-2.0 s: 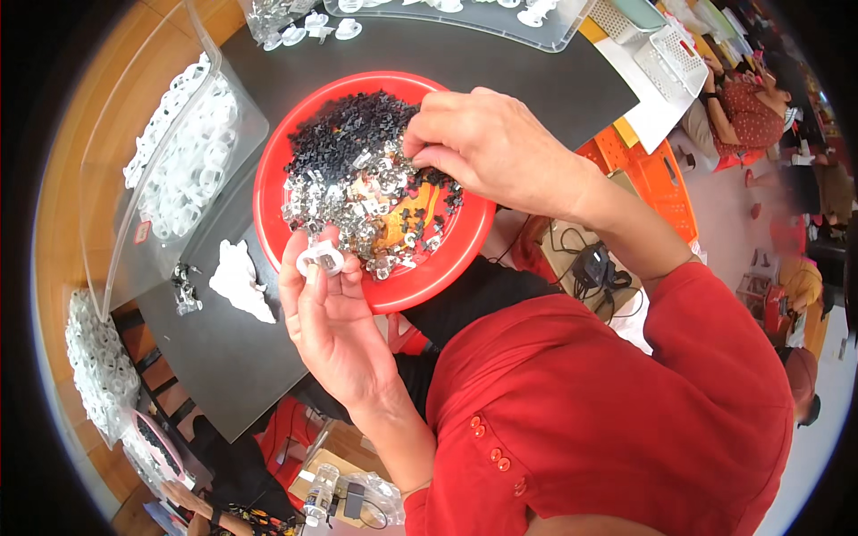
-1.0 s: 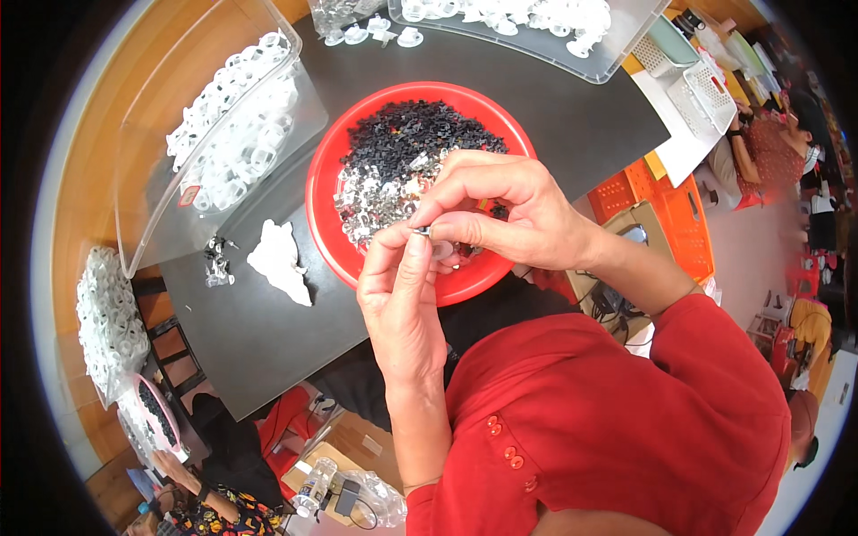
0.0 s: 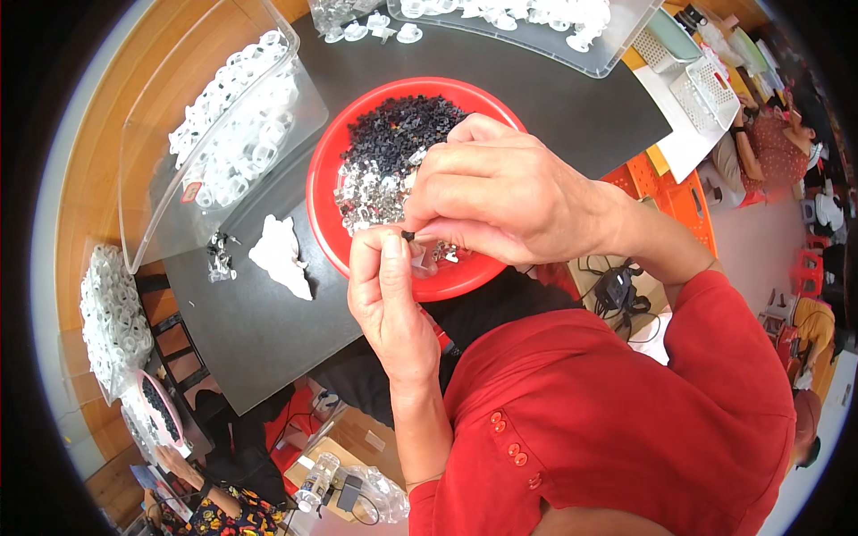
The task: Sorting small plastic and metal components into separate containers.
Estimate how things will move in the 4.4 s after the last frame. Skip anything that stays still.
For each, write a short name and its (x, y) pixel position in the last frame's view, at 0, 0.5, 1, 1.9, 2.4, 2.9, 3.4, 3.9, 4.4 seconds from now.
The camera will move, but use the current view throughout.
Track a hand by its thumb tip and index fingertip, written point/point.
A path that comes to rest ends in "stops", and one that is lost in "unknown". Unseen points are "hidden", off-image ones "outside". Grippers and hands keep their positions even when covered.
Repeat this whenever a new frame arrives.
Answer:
white round plastic socket: (421, 257) (411, 220) (408, 222) (391, 239) (120, 137) hidden hidden hidden hidden
white round plastic socket: (409, 33) (409, 33) (409, 33) (409, 33) (409, 33) (416, 42) (414, 139) (352, 217) (363, 248)
small metal clip with black insert: (408, 236) (413, 218) (409, 229) hidden hidden hidden hidden hidden hidden
left hand: (387, 238)/(411, 247) (386, 233)/(390, 194) (390, 241)/(384, 203) (396, 251)/(378, 218) (84, 202)/(169, 123) (374, 199)/(380, 177) (385, 171)/(379, 136) (352, 238)/(332, 212) (365, 266)/(337, 227)
right hand: (433, 236)/(429, 221) (440, 222)/(443, 206) (437, 238)/(438, 218) (421, 249)/(417, 235) (432, 34)/(430, 29) (420, 40)/(419, 31) (428, 119)/(429, 145) (430, 144)/(432, 131) (428, 194)/(433, 185)

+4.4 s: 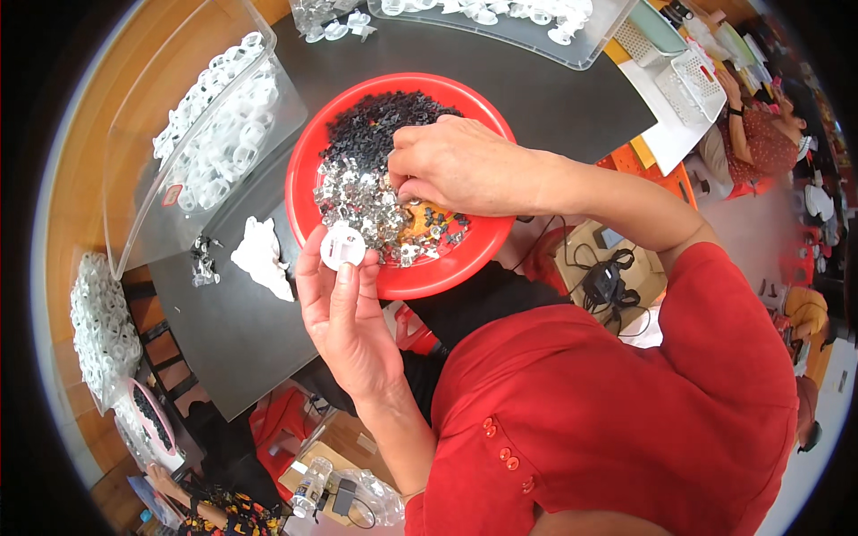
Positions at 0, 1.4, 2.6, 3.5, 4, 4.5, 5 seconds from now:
white round plastic socket: (342, 248) (360, 243) (362, 251) (365, 250) (362, 239) (388, 215) (388, 219)
left hand: (344, 265)/(316, 227) (382, 226)/(369, 217) (377, 222)/(378, 227) (385, 219)/(379, 212) (373, 221)/(354, 193) (407, 223)/(361, 193) (418, 233)/(360, 205)
right hand: (407, 191)/(412, 182) (403, 204)/(409, 202) (406, 206)/(415, 198) (402, 196)/(400, 197) (408, 197)/(410, 183) (410, 214)/(410, 195) (417, 226)/(415, 210)

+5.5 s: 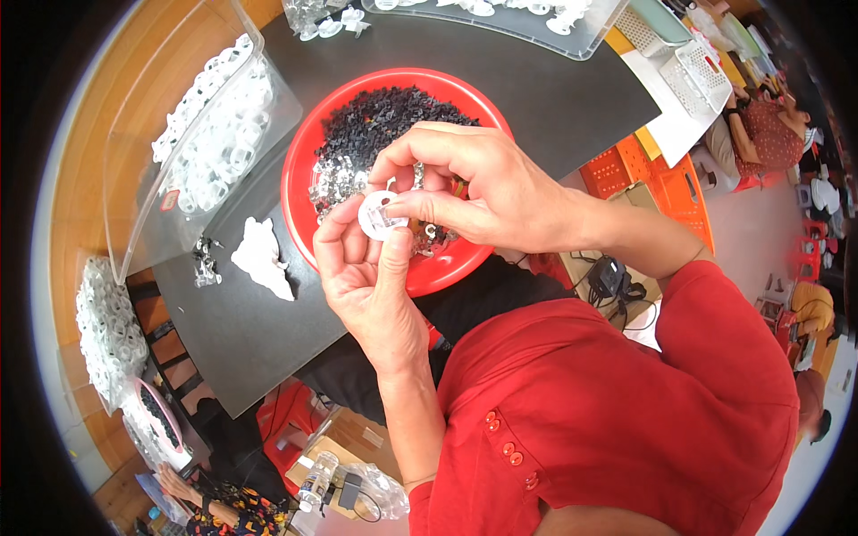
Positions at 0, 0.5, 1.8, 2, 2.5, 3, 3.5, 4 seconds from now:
white round plastic socket: (382, 216) (384, 222) (403, 245) (403, 257) (424, 207) (421, 177) (406, 157) (394, 164)
left hand: (402, 226)/(356, 200) (382, 231)/(358, 191) (384, 250)/(357, 195) (387, 249)/(356, 198) (405, 204)/(381, 152) (405, 201)/(386, 151) (399, 184)/(380, 143) (385, 190)/(373, 152)
right hand: (405, 204)/(398, 191) (401, 204)/(395, 204) (441, 238)/(438, 232) (448, 252)/(443, 249) (479, 197)/(479, 194) (453, 155)/(446, 145) (434, 174)/(435, 162) (416, 181)/(418, 169)

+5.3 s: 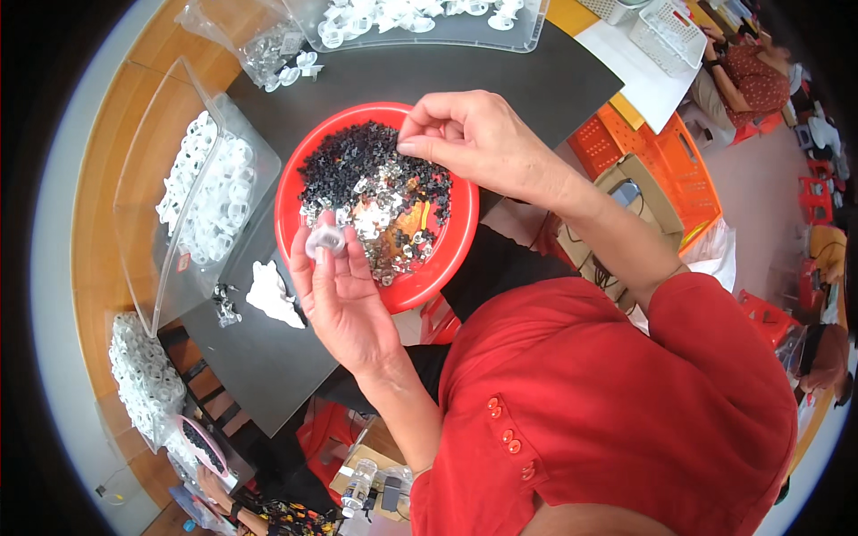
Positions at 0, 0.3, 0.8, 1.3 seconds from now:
white round plastic socket: (324, 243) (329, 246) (342, 246) (346, 252)
left hand: (321, 252)/(301, 223) (320, 260)/(301, 231) (344, 243)/(331, 225) (352, 236)/(344, 226)
right hand: (408, 150)/(413, 146) (426, 191)/(431, 187) (420, 201)/(423, 192) (414, 209)/(414, 195)

